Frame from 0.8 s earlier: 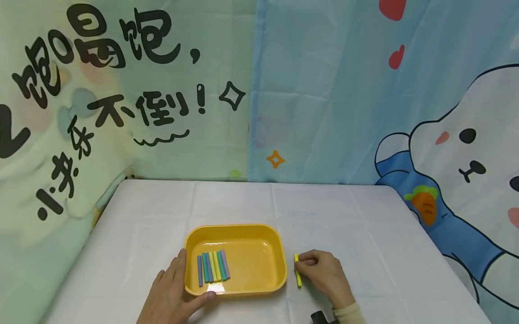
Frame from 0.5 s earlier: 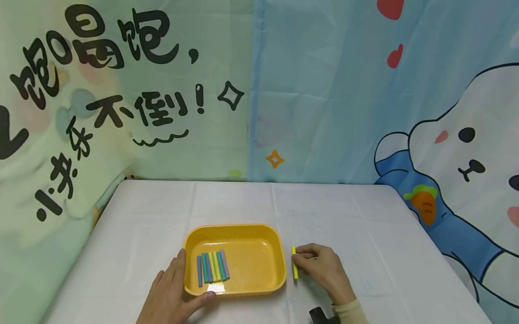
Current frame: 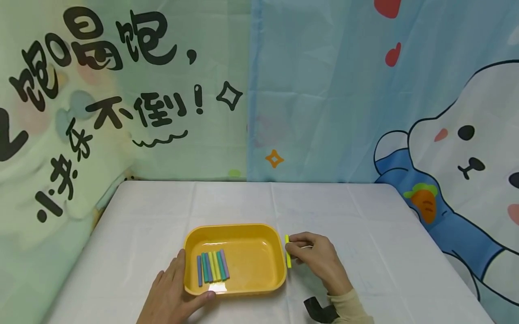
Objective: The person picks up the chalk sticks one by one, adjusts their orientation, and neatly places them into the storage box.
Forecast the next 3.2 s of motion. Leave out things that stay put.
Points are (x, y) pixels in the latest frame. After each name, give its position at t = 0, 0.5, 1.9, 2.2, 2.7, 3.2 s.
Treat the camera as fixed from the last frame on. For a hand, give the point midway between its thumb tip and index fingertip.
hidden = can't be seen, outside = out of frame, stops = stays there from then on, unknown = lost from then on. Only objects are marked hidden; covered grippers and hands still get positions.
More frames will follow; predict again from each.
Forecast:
yellow chalk stick: (288, 252) (276, 246) (232, 258) (231, 262) stops
right hand: (301, 236) (291, 233) (250, 246) (249, 249) (248, 243) (281, 222)

